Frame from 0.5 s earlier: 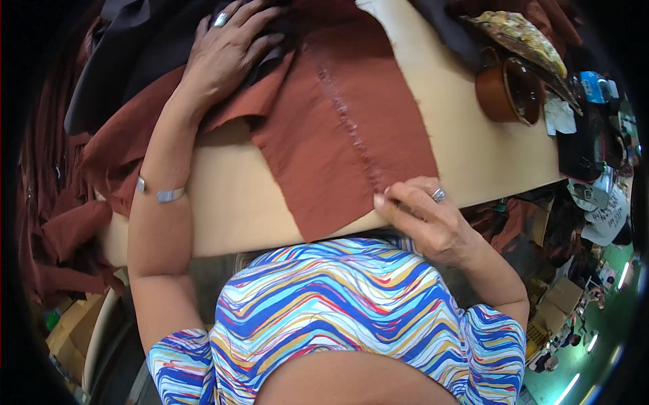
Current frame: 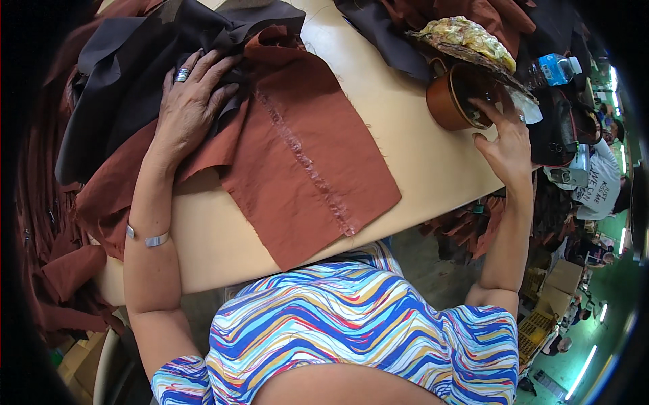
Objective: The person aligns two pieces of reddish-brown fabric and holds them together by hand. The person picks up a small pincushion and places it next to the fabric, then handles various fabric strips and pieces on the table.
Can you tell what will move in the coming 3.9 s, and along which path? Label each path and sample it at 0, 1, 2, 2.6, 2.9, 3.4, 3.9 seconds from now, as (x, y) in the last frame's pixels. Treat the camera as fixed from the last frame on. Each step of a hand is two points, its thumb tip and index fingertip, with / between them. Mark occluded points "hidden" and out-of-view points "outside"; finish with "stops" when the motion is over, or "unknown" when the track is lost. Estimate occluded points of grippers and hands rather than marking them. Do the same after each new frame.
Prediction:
reddish-brown fabric piece with black lining: (233, 116) (223, 133) (215, 109) (208, 102) (216, 98) (220, 97) (223, 103)
left hand: (227, 86)/(232, 56) (223, 92)/(204, 61) (180, 61)/(175, 61) (190, 51)/(190, 48) (199, 49)/(199, 47) (202, 50)/(201, 53) (203, 52)/(205, 51)
right hand: (481, 135)/(477, 102) (287, 94)/(264, 86) (284, 103)/(253, 84) (287, 100)/(249, 81) (285, 97)/(252, 77) (306, 120)/(278, 112) (319, 140)/(284, 129)

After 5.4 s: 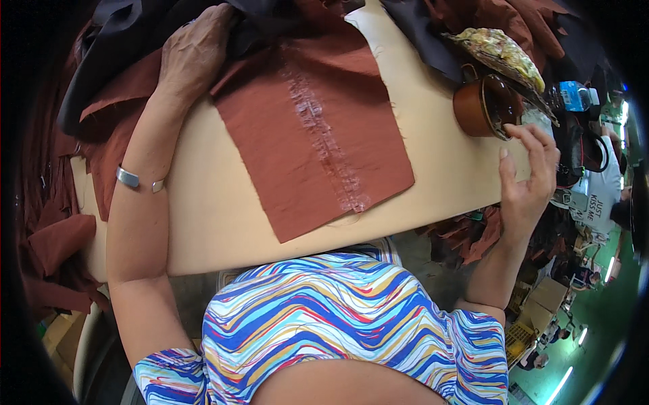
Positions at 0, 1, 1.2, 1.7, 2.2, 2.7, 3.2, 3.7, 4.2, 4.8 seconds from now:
yellowish glue-crusted cover: (502, 61) (502, 61) (502, 61) (502, 61) (502, 61) (492, 53) (509, 107) (497, 99) (501, 96) (514, 103)
left hand: (224, 21)/(228, 13) (223, 21)/(228, 11) (222, 22)/(225, 15) (226, 18)/(229, 13) (225, 24)/(227, 18) (220, 28)/(222, 24) (222, 27)/(223, 23) (230, 25)/(227, 22) (266, 34)/(263, 17) (282, 24)/(283, 19)
right hand: (499, 159)/(501, 132) (489, 145)/(498, 117) (500, 156)/(511, 133) (351, 149)/(324, 134) (431, 195)/(416, 182) (488, 65)/(503, 13) (500, 141)/(545, 94) (512, 111)/(529, 99) (519, 117)/(536, 95) (535, 103)/(578, 89)

